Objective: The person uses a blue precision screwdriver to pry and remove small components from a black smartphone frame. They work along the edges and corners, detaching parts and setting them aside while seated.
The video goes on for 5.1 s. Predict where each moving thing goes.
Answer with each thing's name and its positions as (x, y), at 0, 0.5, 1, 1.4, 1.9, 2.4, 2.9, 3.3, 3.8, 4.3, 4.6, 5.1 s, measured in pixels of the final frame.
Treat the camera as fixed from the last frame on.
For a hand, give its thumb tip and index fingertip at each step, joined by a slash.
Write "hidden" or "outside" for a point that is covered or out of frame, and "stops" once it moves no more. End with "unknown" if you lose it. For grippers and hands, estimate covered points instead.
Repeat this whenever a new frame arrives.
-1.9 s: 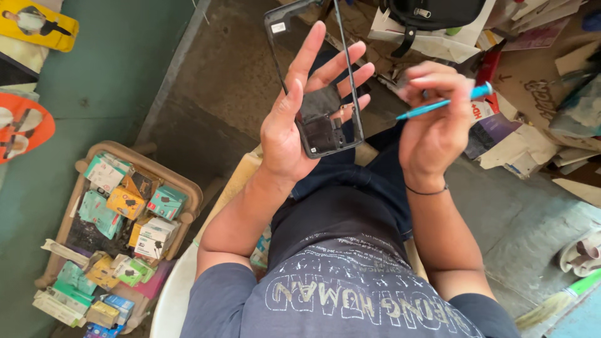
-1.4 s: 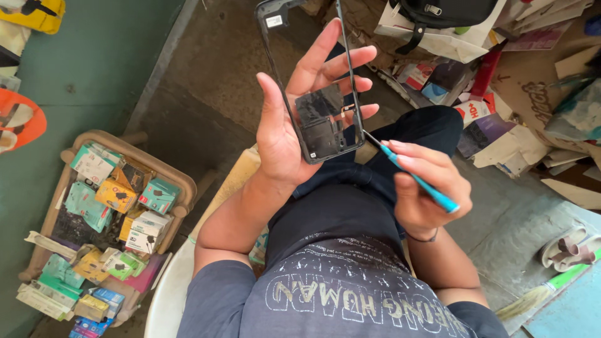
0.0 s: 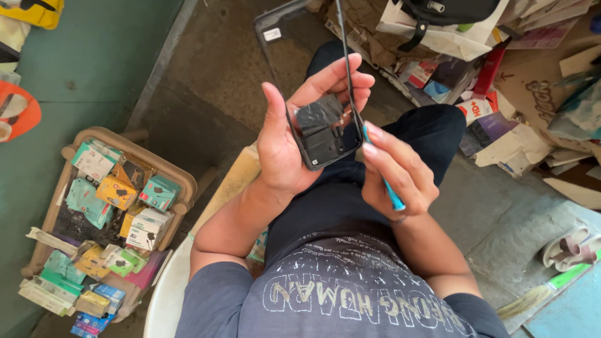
black smartphone frame: (310, 84) (310, 87) (309, 88) (311, 94) (313, 95) (319, 102) (337, 106) (342, 109) (350, 108) stops
blue precision screwdriver: (380, 169) (376, 140) (375, 135) (380, 109) (382, 118) (389, 95) (403, 103) (386, 110) (379, 102) (399, 102) (395, 115) (406, 107)
left hand: (257, 84)/(349, 69) (260, 91)/(351, 74) (257, 92)/(347, 75) (261, 97)/(348, 81) (267, 97)/(351, 84) (274, 103)/(358, 91) (289, 105)/(370, 94) (297, 104)/(369, 97) (306, 103)/(370, 99) (299, 98)/(376, 100) (304, 94)/(373, 94) (312, 95)/(372, 101)
right hand: (368, 145)/(372, 142) (364, 126)/(369, 123) (357, 111)/(363, 107) (360, 93)/(369, 88) (368, 97)/(377, 92) (368, 74)/(379, 66) (384, 94)/(398, 79) (370, 99)/(383, 86) (356, 93)/(366, 79) (378, 96)/(383, 79) (366, 106)/(376, 90) (367, 94)/(379, 85)

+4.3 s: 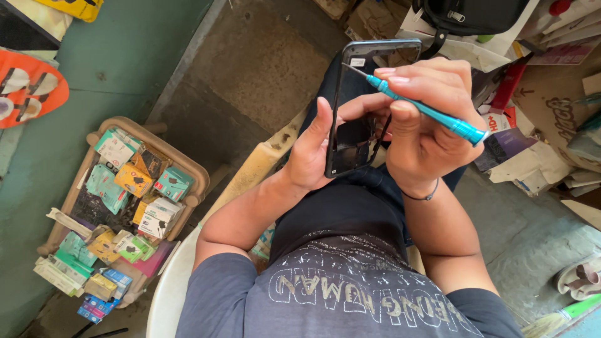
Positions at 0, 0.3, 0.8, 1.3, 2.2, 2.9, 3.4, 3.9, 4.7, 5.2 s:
black smartphone frame: (369, 109) (368, 107) (368, 109) (361, 125) (318, 111) (323, 104) (325, 103) (321, 106) (331, 117) (330, 108)
blue precision screwdriver: (413, 103) (408, 115) (419, 108) (444, 94) (430, 114) (422, 166) (419, 171) (411, 175) (403, 169) (448, 155)
left hand: (316, 97)/(391, 104) (320, 94)/(388, 99) (328, 96)/(387, 105) (344, 123)/(390, 95) (331, 129)/(352, 75) (326, 111)/(372, 89) (328, 111)/(374, 94) (347, 130)/(376, 108) (352, 139)/(384, 122) (343, 126)/(376, 110)
right hand: (393, 96)/(399, 81) (380, 106)/(391, 91) (382, 93)/(394, 86) (432, 88)/(429, 75) (402, 115)/(424, 117) (415, 168)/(417, 142) (414, 169)/(411, 149) (405, 166)/(404, 153) (394, 163)/(398, 145) (413, 161)/(428, 146)

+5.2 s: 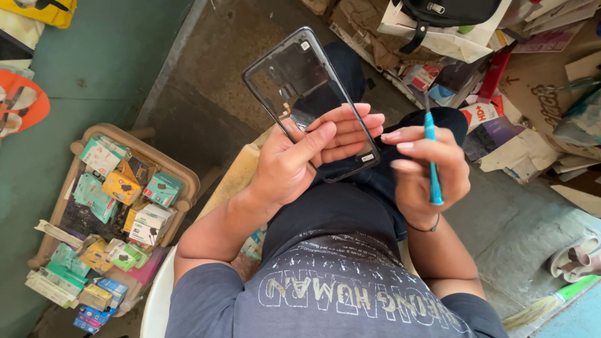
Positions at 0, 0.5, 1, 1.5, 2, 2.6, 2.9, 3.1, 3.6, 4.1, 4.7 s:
black smartphone frame: (313, 106) (317, 105) (358, 142) (343, 148) (333, 150) (326, 149) (320, 145) (319, 150) (312, 131) (310, 117) (308, 129)
blue precision screwdriver: (432, 148) (420, 136) (412, 134) (414, 120) (407, 121) (405, 116) (406, 110) (399, 113) (401, 106) (400, 107) (399, 144)
left hand: (326, 124)/(359, 106) (359, 148)/(329, 88) (357, 134)/(350, 131) (329, 130)/(355, 122) (334, 134)/(327, 128) (314, 126)/(324, 127) (322, 130)/(328, 120) (335, 133)/(320, 122) (277, 67)/(315, 49) (201, 96)/(246, 64) (219, 118)/(289, 63)
right hand: (398, 156)/(412, 141) (374, 141)/(403, 138) (368, 142)/(393, 138) (374, 138)/(400, 129) (371, 140)/(395, 128) (369, 137)/(394, 122) (373, 130)/(397, 116) (366, 134)/(390, 120) (375, 123)/(396, 110) (378, 121)/(397, 111) (408, 145)/(382, 105)

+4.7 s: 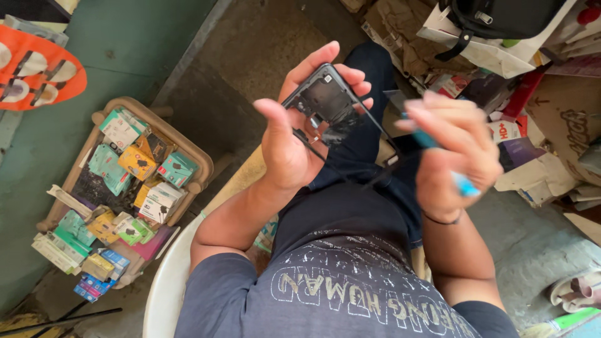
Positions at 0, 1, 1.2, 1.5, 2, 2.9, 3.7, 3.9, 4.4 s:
black smartphone frame: (341, 127) (341, 145) (336, 141) (338, 143) (336, 143) (334, 146) stops
blue precision screwdriver: (436, 152) (392, 138) (395, 151) (403, 161) (391, 156) (390, 160) (388, 164) (383, 160) (387, 163)
left hand: (255, 104)/(330, 58) (260, 95)/(352, 76) (254, 91)/(347, 72) (255, 92)/(350, 75) (255, 94)/(347, 78) (254, 93)/(350, 83) stops
right hand: (447, 155)/(423, 111) (384, 121)/(388, 110) (388, 135)/(389, 125) (395, 143)/(396, 139) (380, 137)/(387, 130) (382, 140)/(385, 139) (381, 144)/(384, 143) (376, 139)/(379, 137) (381, 145)/(384, 142)

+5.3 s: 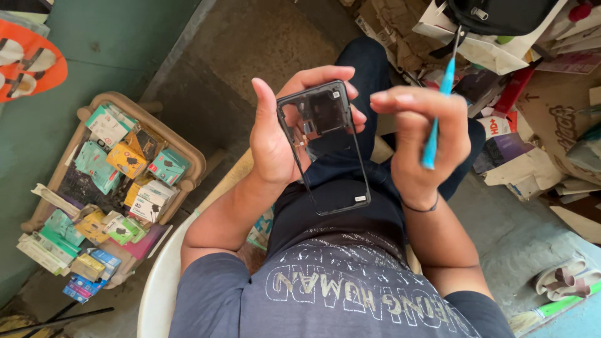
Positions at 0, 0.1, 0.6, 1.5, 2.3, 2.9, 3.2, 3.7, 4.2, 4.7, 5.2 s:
blue precision screwdriver: (441, 101) (428, 94) (407, 79) (424, 78) (437, 86) (392, 169) (383, 167) (374, 167) (371, 163) (382, 171) (374, 165)
left hand: (247, 80)/(343, 78) (247, 82)/(341, 81) (260, 106)/(346, 92) (258, 100)/(342, 87) (245, 71)/(339, 82) (243, 70)/(336, 78) (242, 74)/(335, 80) (238, 80)/(334, 81) (242, 78)/(337, 83) stops
right hand: (402, 112)/(410, 99) (377, 109)/(398, 96) (359, 112)/(386, 91) (360, 103)/(393, 108) (410, 99)/(413, 88) (379, 153)/(378, 141) (368, 150)/(369, 137) (358, 147)/(362, 134) (354, 142)/(359, 128) (368, 152)/(369, 138) (359, 146)/(363, 133)

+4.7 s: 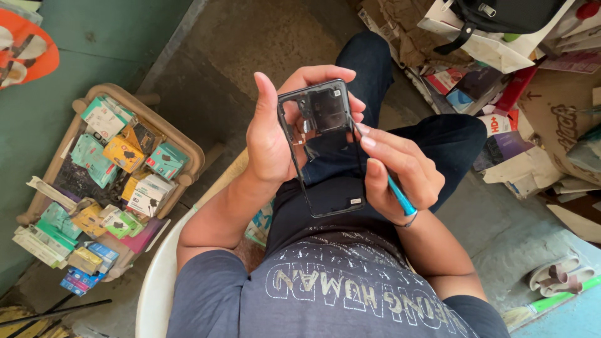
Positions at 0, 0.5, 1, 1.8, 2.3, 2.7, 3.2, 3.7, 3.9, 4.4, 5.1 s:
black smartphone frame: (322, 148) (320, 148) (320, 147) (332, 136) (334, 140) (333, 141) (337, 133) (334, 138) stops
blue precision screwdriver: (384, 171) (376, 164) (373, 160) (403, 109) (395, 110) (397, 111) (406, 106) (431, 127) (418, 129) (415, 129) (412, 122)
left hand: (248, 75)/(342, 82) (245, 77)/(340, 81) (248, 77)/(340, 81) (338, 113)/(320, 57) (336, 87)/(339, 73) (351, 107)/(349, 85) (321, 79)/(335, 51) (291, 94)/(335, 68) (287, 98)/(337, 70) (289, 109)/(342, 79) (288, 107)/(341, 78)
right hand: (371, 151)/(372, 137) (362, 145)/(366, 132) (356, 143)/(365, 127) (360, 120)/(386, 110) (354, 122)/(379, 111) (356, 123)/(379, 113) (364, 121)/(391, 108) (455, 152)/(427, 84) (409, 122)/(400, 94) (401, 116)/(395, 94) (401, 111)/(391, 91)

